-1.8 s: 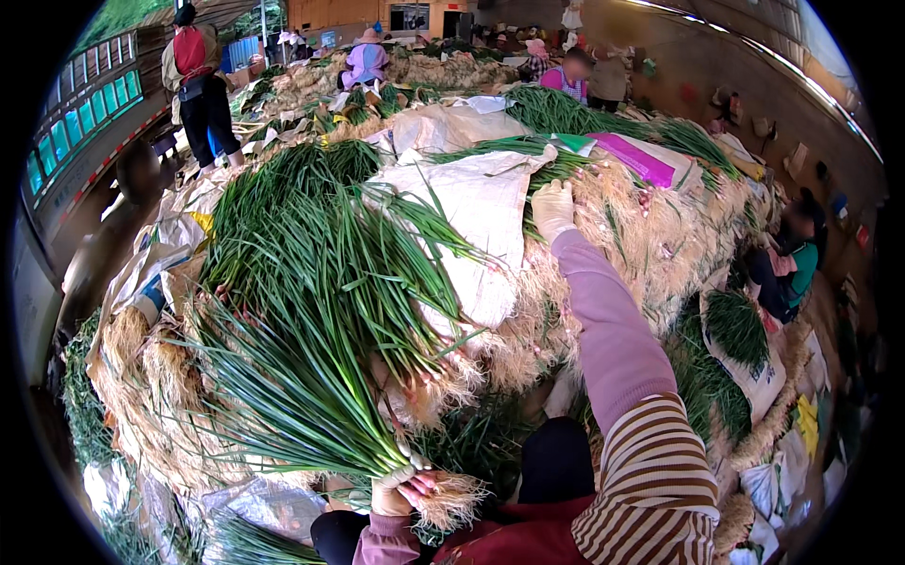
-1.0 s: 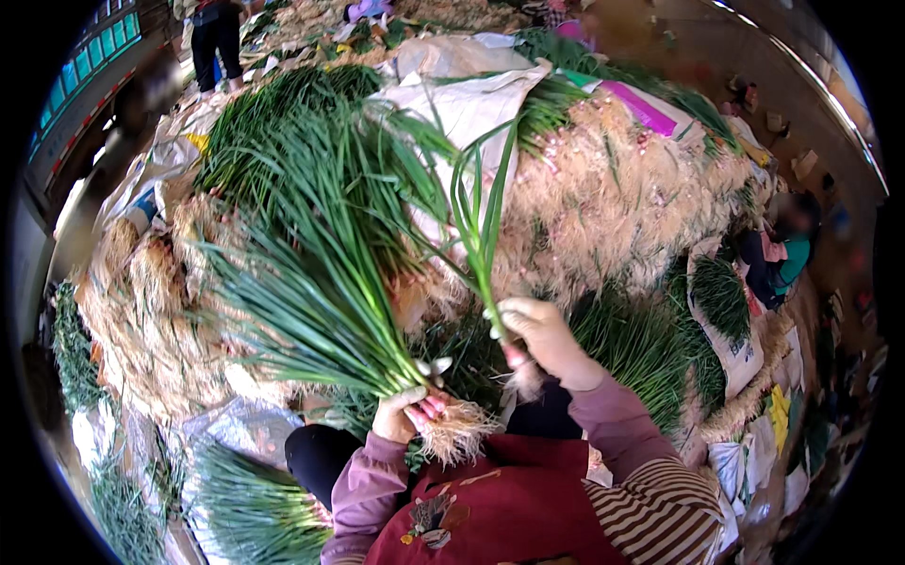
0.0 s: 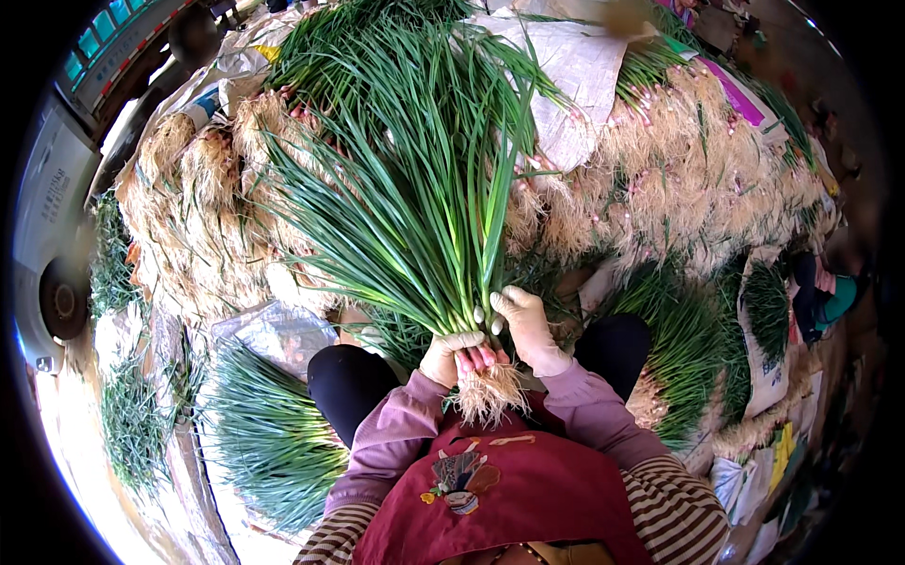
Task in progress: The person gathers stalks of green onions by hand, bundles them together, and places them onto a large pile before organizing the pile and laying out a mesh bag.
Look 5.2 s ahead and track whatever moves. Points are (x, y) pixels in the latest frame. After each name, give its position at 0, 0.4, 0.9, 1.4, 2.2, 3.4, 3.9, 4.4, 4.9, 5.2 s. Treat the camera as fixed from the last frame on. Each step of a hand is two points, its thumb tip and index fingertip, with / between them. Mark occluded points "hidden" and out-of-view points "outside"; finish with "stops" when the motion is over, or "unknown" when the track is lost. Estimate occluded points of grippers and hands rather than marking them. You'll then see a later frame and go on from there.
bunch of green onions: (431, 254) (430, 253) (423, 245) (424, 243) (446, 243) (451, 255) (437, 259) (440, 267) (446, 267) (444, 277)
left hand: (478, 333)/(485, 324) (473, 330)/(486, 330) (471, 335)/(483, 311) (484, 327)/(493, 304) (505, 321)/(516, 315) (495, 323)/(508, 307) (479, 334)/(490, 320) (486, 339)/(490, 319) (477, 339)/(483, 330) (479, 346)/(485, 332)
right hand: (495, 291)/(490, 298) (491, 277)/(474, 287) (582, 228)/(581, 233) (595, 222)/(598, 219) (534, 285)/(526, 284) (526, 294)/(536, 297) (508, 289)/(511, 294) (512, 312)/(511, 312) (486, 338)/(491, 345) (533, 277)/(537, 288)

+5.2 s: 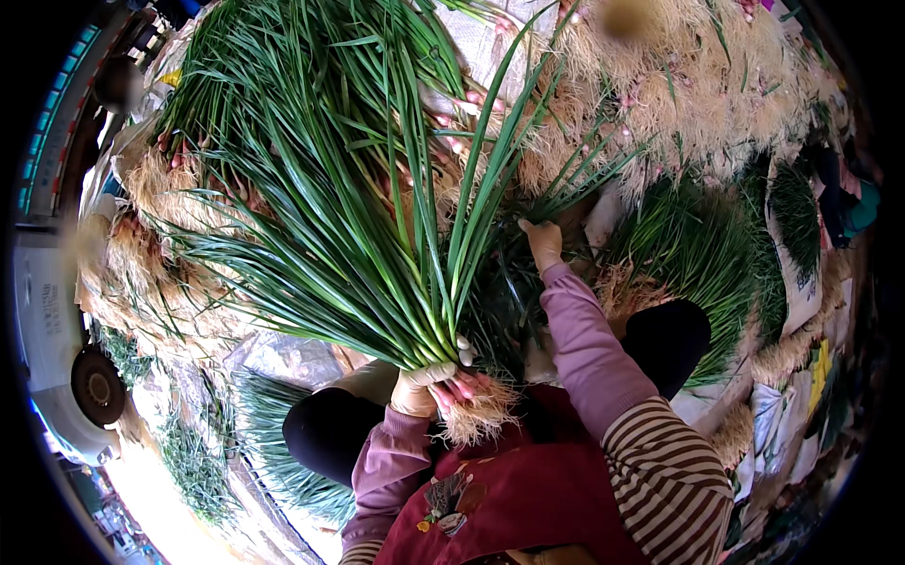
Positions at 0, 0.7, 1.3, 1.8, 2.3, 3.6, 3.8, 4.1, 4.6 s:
bunch of green onions: (393, 290) (384, 301) (386, 288) (307, 361) (316, 317) (236, 542) (299, 477) (328, 461) (321, 471)
left hand: (453, 366)/(460, 341) (450, 366)/(473, 331) (453, 351)/(472, 344) (378, 444)/(397, 411) (444, 365)/(450, 323) (268, 518)/(279, 510) (340, 463)/(343, 452) (374, 454)/(378, 443) (355, 485)/(339, 496)
right hand: (524, 224)/(532, 235) (522, 272)/(502, 267) (476, 331)/(481, 334) (523, 286)/(534, 285) (476, 407)/(442, 363) (276, 525)/(245, 507) (335, 454)/(317, 443) (353, 414)/(337, 404) (328, 416)/(315, 401)

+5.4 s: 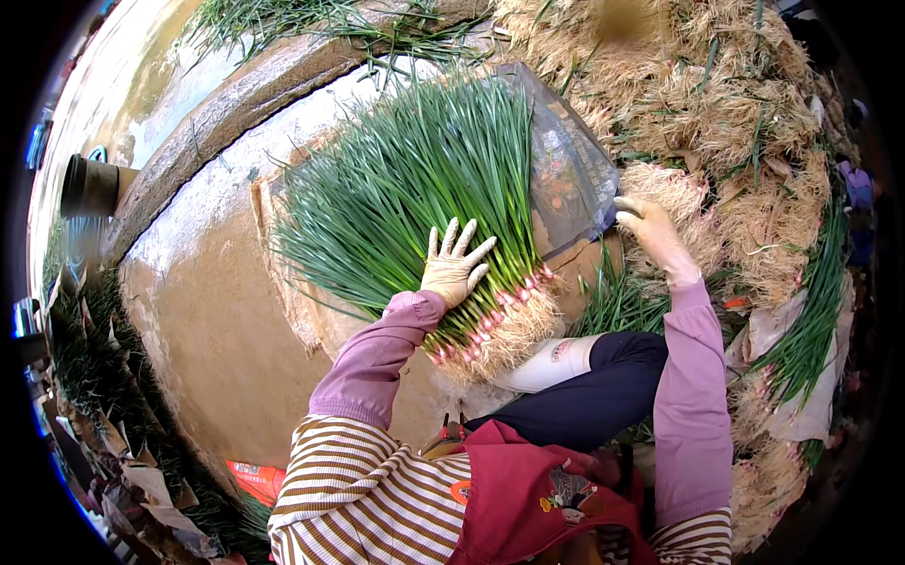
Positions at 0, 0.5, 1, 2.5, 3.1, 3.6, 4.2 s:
large stack of green onions: (431, 219) (431, 219) (431, 219) (431, 219) (429, 203) (438, 215) (381, 132)
gray woven sack with blue edge: (563, 177) (563, 177) (563, 177) (547, 200) (419, 208) (404, 222) (322, 145)
right hand: (620, 218)/(616, 201) (694, 257)/(686, 242) (509, 302)/(495, 258) (624, 161)/(609, 151) (461, 228)/(471, 220) (479, 296)/(481, 284) (420, 283)/(421, 267)

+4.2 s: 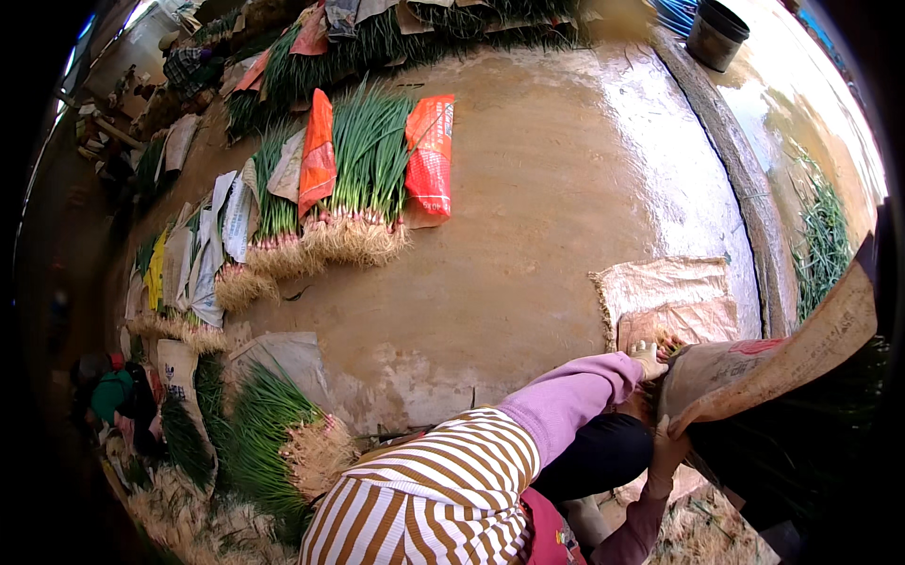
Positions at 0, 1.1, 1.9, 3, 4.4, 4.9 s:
large stack of green onions: (742, 403) (632, 346) (433, 175) (438, 153) stops
gray woven sack with blue edge: (756, 370) (671, 323) (435, 136) (493, 145) stops
red woven sack: (430, 155) (434, 157) (361, 148) stops
left hand: (665, 363)/(652, 345) (439, 207)/(436, 213) (340, 156)/(342, 153) (459, 248)/(463, 240) (463, 314)/(466, 313) (507, 306)/(511, 307)
right hand: (661, 424)/(666, 423) (655, 344)/(660, 336) (436, 137)/(440, 137) (621, 262)/(629, 255) (604, 431)/(603, 429) (585, 420)/(584, 418)

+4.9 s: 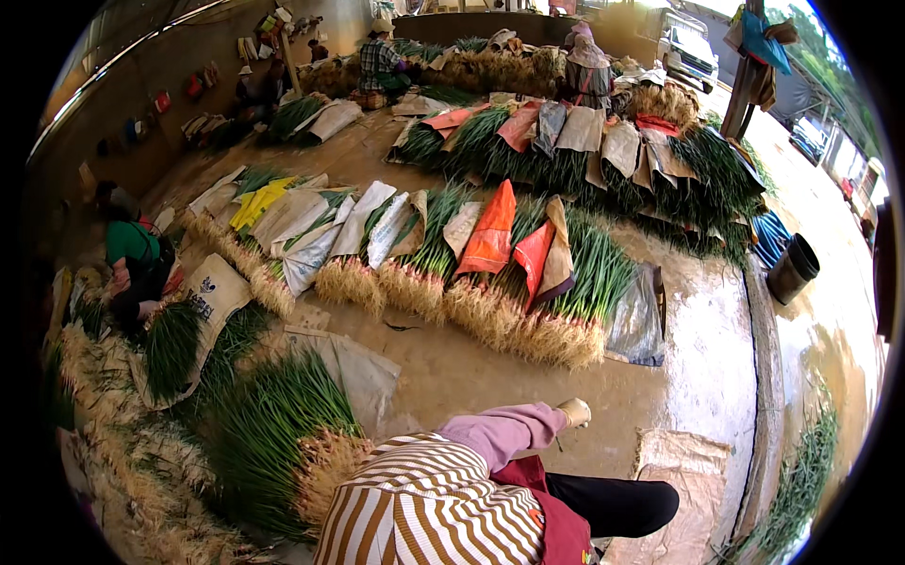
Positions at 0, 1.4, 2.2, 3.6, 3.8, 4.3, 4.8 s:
left hand: (591, 422)/(592, 425) outside outside outside outside unknown
right hand: (603, 527)/(601, 527) outside outside unknown

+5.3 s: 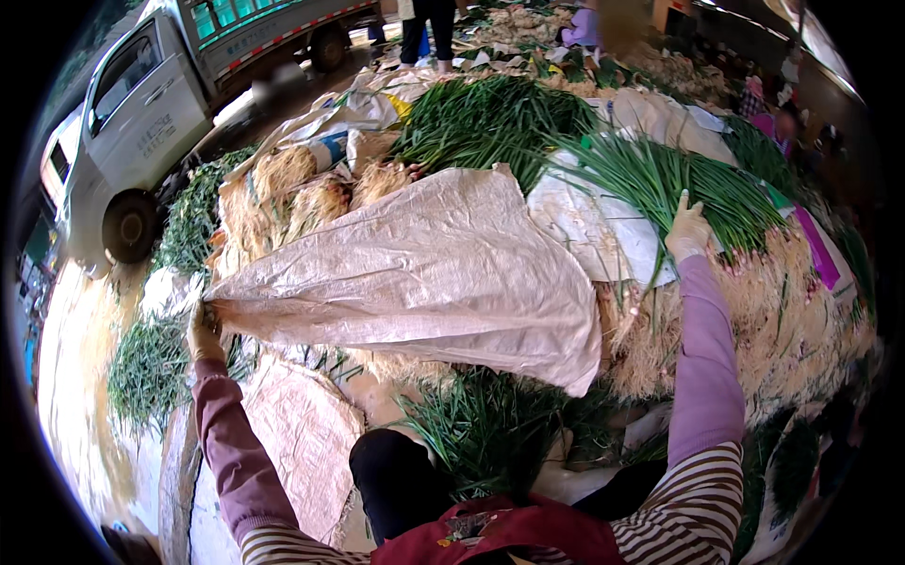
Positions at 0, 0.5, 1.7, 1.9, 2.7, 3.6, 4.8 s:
small bunch of green onions: (665, 191) (644, 200) stops
pale pink woven sack: (438, 275) (286, 468) (268, 464) (246, 459) (246, 454) (281, 423) (281, 423)
left hand: (193, 304)/(199, 304) (238, 538)/(237, 533) (321, 527)/(315, 514) (279, 535)/(280, 532) (337, 562)/(320, 551) (348, 490)/(340, 487) (451, 372)/(453, 356)
right hand: (680, 232)/(689, 191) (497, 297)/(484, 272) (338, 450)/(327, 450) (303, 424)/(302, 424) (354, 414)/(337, 417) (460, 450)/(456, 442) (736, 317)/(738, 300)

